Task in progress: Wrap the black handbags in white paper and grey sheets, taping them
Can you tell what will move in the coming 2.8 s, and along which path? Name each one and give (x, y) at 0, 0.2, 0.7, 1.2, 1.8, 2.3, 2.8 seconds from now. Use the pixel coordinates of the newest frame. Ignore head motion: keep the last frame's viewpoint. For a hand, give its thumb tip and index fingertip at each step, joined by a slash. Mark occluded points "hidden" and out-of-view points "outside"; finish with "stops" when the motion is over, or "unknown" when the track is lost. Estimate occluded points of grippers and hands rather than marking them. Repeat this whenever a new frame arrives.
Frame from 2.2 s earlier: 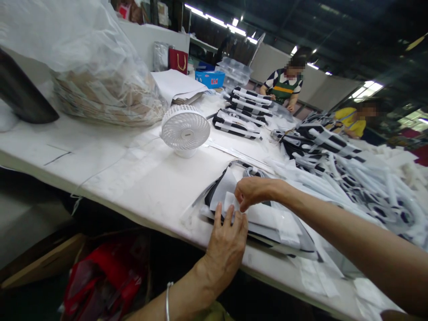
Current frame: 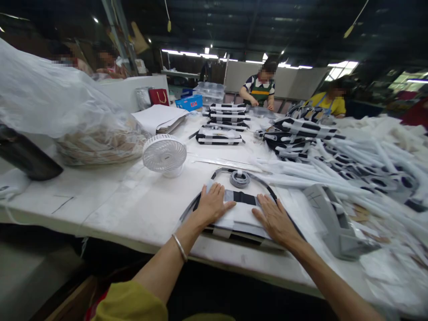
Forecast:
left hand: (233, 201)/(224, 187) (233, 203)/(225, 189) (232, 203)/(227, 187) (231, 201)/(226, 189) (243, 203)/(243, 193) (231, 211)/(231, 193) (218, 216)/(219, 200)
right hand: (254, 209)/(256, 196) (253, 211)/(257, 198) (281, 193)/(276, 196) (267, 195)/(269, 199) (273, 193)/(273, 198) (263, 201)/(262, 189) (252, 233)/(250, 211)

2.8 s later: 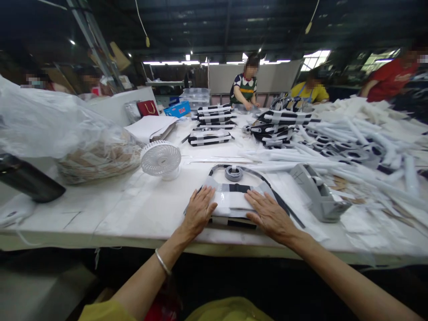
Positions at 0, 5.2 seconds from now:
right hand: (247, 213)/(244, 195) (364, 146)/(362, 160)

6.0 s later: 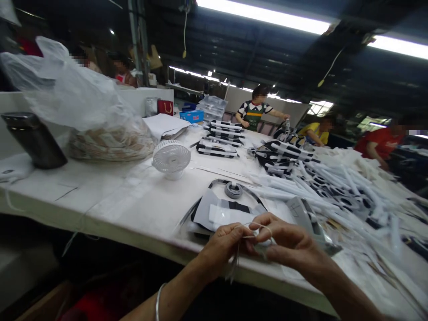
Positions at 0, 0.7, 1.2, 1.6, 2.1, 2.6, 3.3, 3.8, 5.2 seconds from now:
paper hang tag with string: (235, 260) (217, 236) (209, 219) (209, 202) hidden hidden hidden hidden hidden
left hand: (247, 226)/(255, 243) (223, 237)/(221, 232) (211, 225)/(216, 222) (205, 198)/(208, 199) (200, 195)/(208, 196) (204, 194)/(207, 193) (202, 183)/(201, 187) (201, 177)/(199, 183) (204, 185)/(205, 188)
right hand: (270, 252)/(260, 242) (239, 183)/(235, 186) (232, 181)/(227, 182) (233, 174)/(230, 186) (218, 197)/(218, 198) (205, 195)/(210, 196) (215, 190)/(213, 185) (206, 190)/(203, 189) (198, 189)/(202, 188)

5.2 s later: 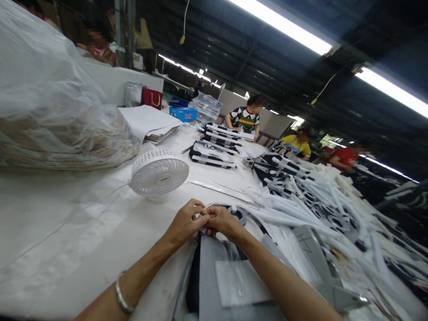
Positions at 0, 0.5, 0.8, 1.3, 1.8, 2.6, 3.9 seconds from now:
black handbag wrapped in grey sheet and white paper: (237, 281) (237, 281) (237, 281) (237, 280) (239, 281) (256, 282) (257, 283)
paper hang tag with string: hidden (201, 216) (199, 216) (192, 203) (191, 215) (202, 216) (202, 216)
left hand: (208, 217)/(207, 219) (208, 216)/(204, 215) (202, 211)/(199, 217) (194, 197)/(192, 201) (196, 203)/(188, 214) (235, 272)/(235, 236) (211, 271)/(199, 260)
right hand: (197, 223)/(202, 219) (202, 212)/(207, 214) (207, 213)/(204, 218) (210, 224)/(207, 219) (205, 230)/(199, 232) (273, 283)/(263, 255) (296, 274)/(284, 263)

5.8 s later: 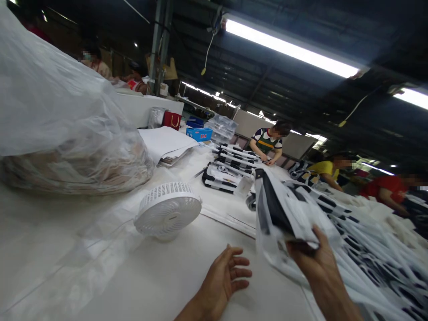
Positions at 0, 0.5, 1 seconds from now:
black handbag wrapped in grey sheet and white paper: (288, 214) (232, 175) (232, 172)
right hand: (307, 222)/(298, 221) (243, 173)/(244, 176) (237, 184)/(237, 188)

